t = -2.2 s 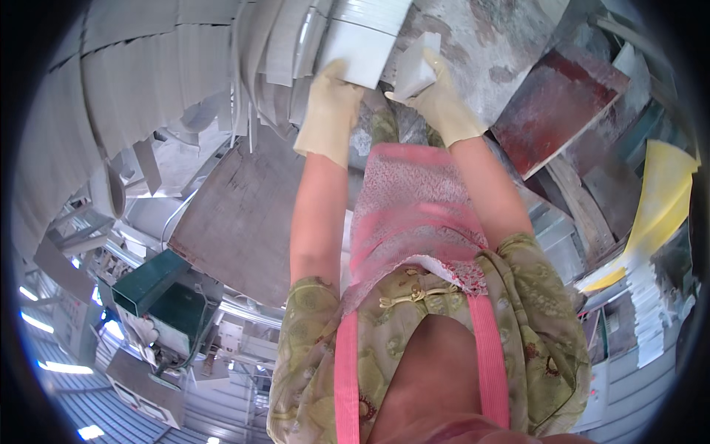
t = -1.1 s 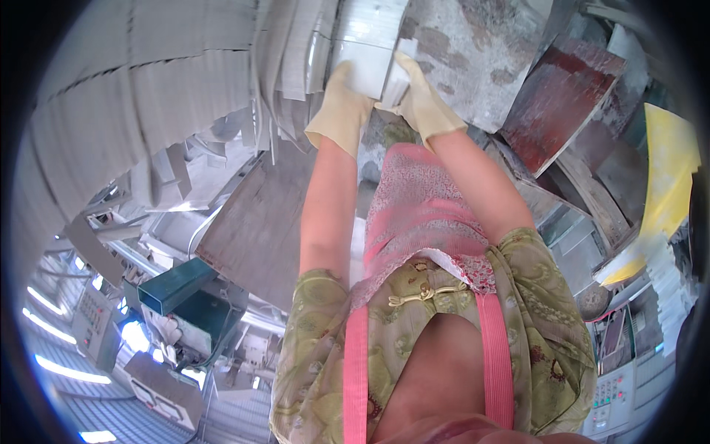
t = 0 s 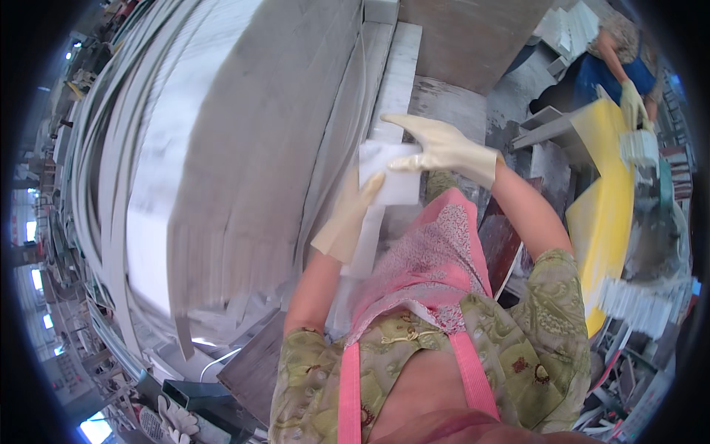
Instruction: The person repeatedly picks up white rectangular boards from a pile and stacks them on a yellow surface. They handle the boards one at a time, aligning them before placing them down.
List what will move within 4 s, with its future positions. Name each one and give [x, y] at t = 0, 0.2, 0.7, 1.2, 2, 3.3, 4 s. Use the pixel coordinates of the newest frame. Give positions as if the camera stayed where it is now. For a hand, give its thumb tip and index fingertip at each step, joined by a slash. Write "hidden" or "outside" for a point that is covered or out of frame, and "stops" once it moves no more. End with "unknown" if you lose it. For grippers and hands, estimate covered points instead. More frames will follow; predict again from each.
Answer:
small stack of white square tiles: [390, 173] [402, 95] [377, 10] [373, 2] outside [377, 6] outside
left hand: [384, 175]/[379, 161] [394, 91]/[385, 82] [371, 89]/[348, 78] [373, 100]/[358, 85] [372, 99]/[359, 87] [353, 83]/[339, 75] [352, 98]/[344, 90]
right hand: [393, 174]/[383, 121] [400, 90]/[404, 85] [378, 16]/[381, 7] [380, 13]/outside [385, 8]/[394, 6] [381, 19]/[395, 18] [397, 3]/[400, 1]

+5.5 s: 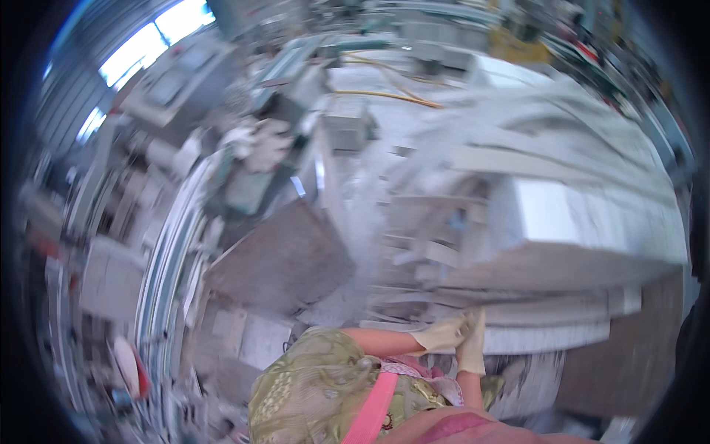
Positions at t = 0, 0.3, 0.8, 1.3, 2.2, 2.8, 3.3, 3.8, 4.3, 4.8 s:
thin narrow stone sliver: hidden hidden hidden hidden hidden hidden [513, 306] [518, 309] [526, 309] [529, 309]
left hand: [459, 335]/[464, 322] [447, 319]/[452, 299] [422, 290]/[423, 278] [424, 305]/[431, 302] [404, 290]/[406, 283] [403, 282]/[401, 269] [393, 290]/[386, 288] [410, 304]/[401, 309] [419, 307]/[405, 314] [430, 314]/[413, 318]
right hand: [482, 315]/[475, 310] [491, 303]/[486, 299] [471, 294]/[472, 294] [458, 292]/[457, 283] [422, 296]/[426, 286] [463, 333]/[463, 328] [453, 320]/[456, 316] [455, 318]/[451, 314] [463, 323]/[449, 321] [468, 324]/[452, 328]

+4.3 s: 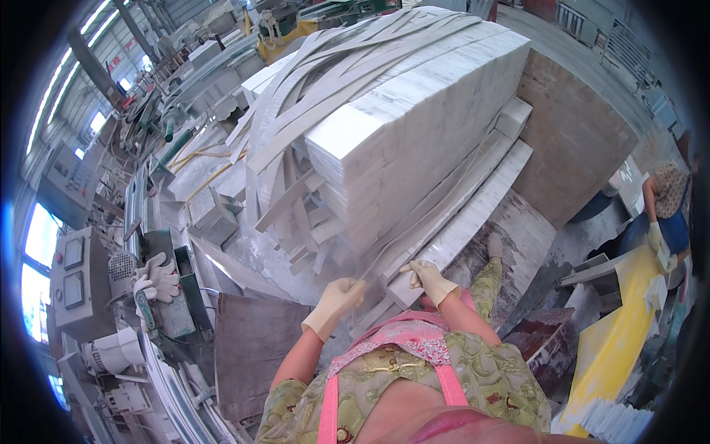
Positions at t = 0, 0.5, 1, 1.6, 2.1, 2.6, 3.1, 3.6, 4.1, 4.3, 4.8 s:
long flexible white stone strips: [311, 57] [311, 57] [311, 57] [311, 57] [311, 57] [289, 65] [287, 59] [291, 52] [289, 12] [271, 13] [261, 83]
left hand: [361, 283]/[360, 298] [369, 278]/[363, 294] [328, 214]/[323, 219] [257, 118]/[235, 98] [283, 112]/[256, 94] [279, 112]/[253, 94] [262, 101]/[243, 85] [242, 110]/[238, 97] [233, 42]/[220, 36] [239, 44]/[221, 37] [229, 124]/[221, 134]
right hand: [411, 260]/[401, 270] [414, 257]/[408, 272] [421, 252]/[417, 270] [433, 250]/[427, 266] [446, 254]/[437, 270] [455, 256]/[445, 270] [453, 255]/[444, 270] [458, 257]/[449, 268] [455, 240]/[440, 251] [458, 207]/[439, 220] [408, 154]/[382, 173]

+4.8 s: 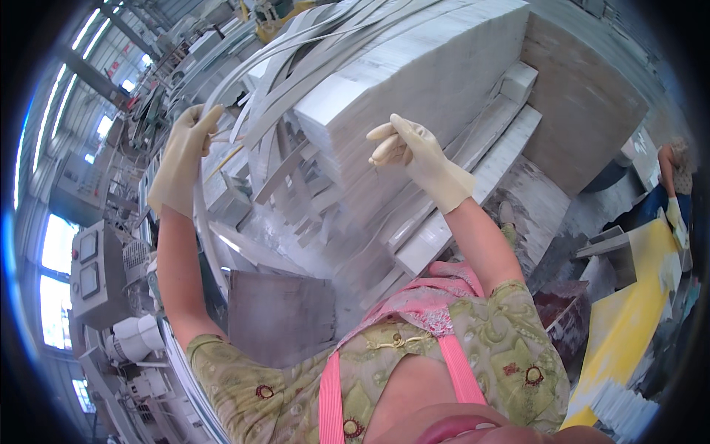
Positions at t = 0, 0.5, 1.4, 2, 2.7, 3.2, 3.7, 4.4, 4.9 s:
long flexible white stone strips: [248, 64] [236, 103] [254, 59] [293, 39] [249, 17] [266, 112] [494, 146] [481, 172] [471, 185]
left hand: [219, 107]/[215, 117] [225, 142]/[222, 157] [244, 88]/[238, 85] [279, 75]/[260, 70] [218, 58]/[201, 50] [256, 303]/[226, 275] [396, 277]/[388, 251] [391, 289]/[385, 267] [391, 285]/[386, 264]
right hand: [396, 116]/[372, 137] [367, 121]/[346, 144] [409, 143]/[390, 158] [452, 163]/[434, 174] [414, 91]/[375, 101] outside [588, 25]/[571, 11] [503, 159]/[497, 159] [473, 200]/[472, 201]

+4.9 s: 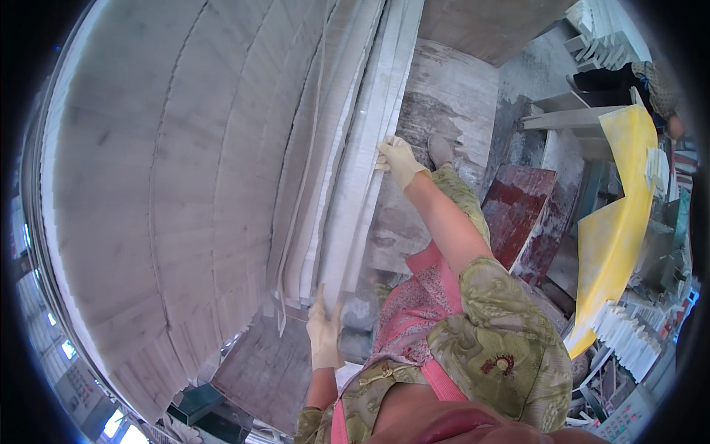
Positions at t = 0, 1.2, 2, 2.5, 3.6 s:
long flexible white stone strips: [364, 144] [420, 216] stops
left hand: [339, 306]/[319, 286] [332, 293]/[311, 287] [327, 311]/[323, 300] [450, 333]/[446, 334] [582, 358]/[578, 356]
right hand: [376, 142]/[375, 143] [410, 108]/[410, 99] [355, 285]/[356, 279] [459, 326]/[452, 327] [563, 375]/[579, 377]

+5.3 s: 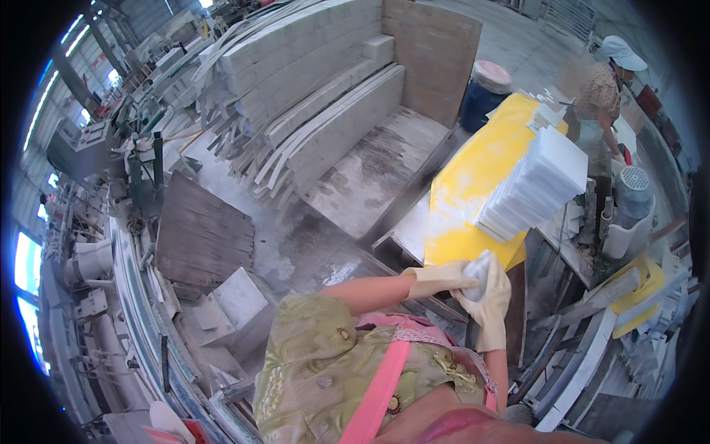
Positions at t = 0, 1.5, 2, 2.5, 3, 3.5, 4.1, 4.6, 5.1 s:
white square marble tile: [476, 276] [444, 222] [445, 220] [451, 222] [456, 222] [462, 222] [447, 225] hidden hidden
white square marble tile: hidden [557, 403] [570, 391] [480, 260] [466, 250] [460, 218] [447, 218] [445, 233] [429, 221]
left hand: [480, 286]/[477, 278] [449, 237]/[438, 233] [452, 237]/[439, 232] [462, 239]/[449, 244] [483, 250]/[462, 239] [463, 244]/[451, 234] [456, 239]/[436, 224] [460, 233]/[453, 215] [438, 220]/[426, 204]
right hand: [454, 292]/[495, 253] [545, 413]/[565, 404] [564, 398]/[570, 402] [488, 260]/[482, 256] [465, 258]/[464, 243] [560, 354]/[565, 349] [547, 411]/[563, 405] [548, 412]/[565, 402] [561, 398]/[573, 388]

